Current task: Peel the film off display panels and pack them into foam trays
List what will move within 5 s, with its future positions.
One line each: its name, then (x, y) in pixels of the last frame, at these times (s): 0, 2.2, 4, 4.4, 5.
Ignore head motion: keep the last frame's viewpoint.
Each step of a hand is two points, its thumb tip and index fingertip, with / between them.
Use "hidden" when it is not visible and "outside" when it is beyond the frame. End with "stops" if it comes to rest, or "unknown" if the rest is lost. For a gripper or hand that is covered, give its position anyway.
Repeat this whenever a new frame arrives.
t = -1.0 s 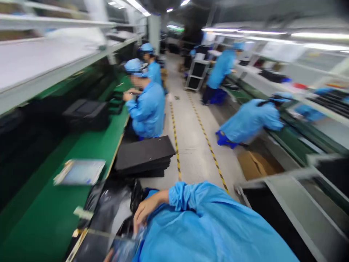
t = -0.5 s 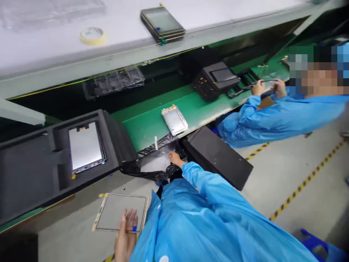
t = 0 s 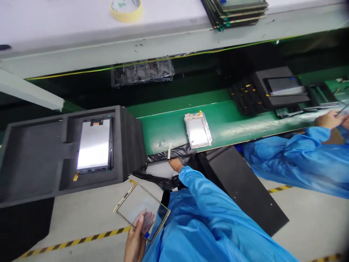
clear touch glass panel: (142, 210) (236, 25) hidden hidden hidden
stack of touch glass panels: (236, 10) (232, 34) (306, 72) (312, 69) (324, 63)
left hand: (143, 215)/(146, 211) (232, 43)/(219, 33) (220, 126)/(223, 116) (223, 125)/(223, 115) (230, 129)/(228, 121)

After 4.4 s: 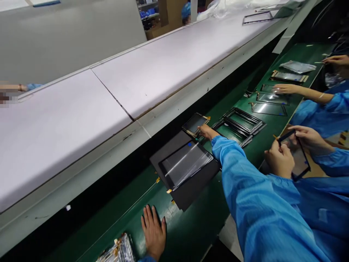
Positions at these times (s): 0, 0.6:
stack of touch glass panels: (195, 124) (183, 138)
left hand: (161, 219)/(153, 205) (160, 240)/(156, 220)

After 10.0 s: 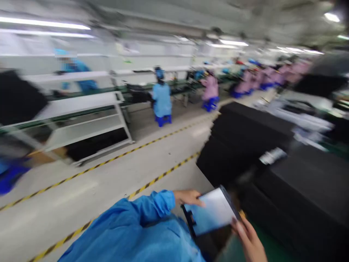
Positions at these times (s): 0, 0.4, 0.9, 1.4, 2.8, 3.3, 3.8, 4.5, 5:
silver-backed display panel: (210, 212) (214, 211) (212, 217) (199, 190) (229, 197) (224, 192) (214, 192) (163, 229) outside
left hand: (208, 211)/(201, 208) (211, 205)/(209, 206) (203, 201)/(208, 206) (198, 185)/(196, 188) (230, 194)/(226, 193) (225, 191)/(219, 190) (214, 188)/(212, 191) (169, 225)/(169, 230) outside
right hand: (225, 213)/(227, 203) (225, 219)/(222, 222) (218, 223)/(217, 221) (223, 221)/(221, 220) unknown

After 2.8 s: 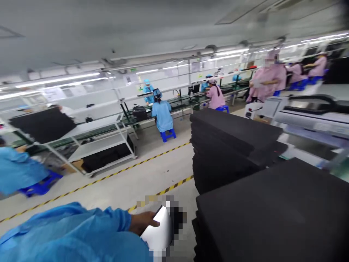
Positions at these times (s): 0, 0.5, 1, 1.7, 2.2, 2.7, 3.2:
silver-backed display panel: (160, 231) (161, 224) (137, 219) (45, 254) outside outside outside
left hand: (161, 226)/(161, 225) (159, 221)/(159, 219) (135, 212)/(140, 218) (48, 250)/(54, 259) outside outside unknown

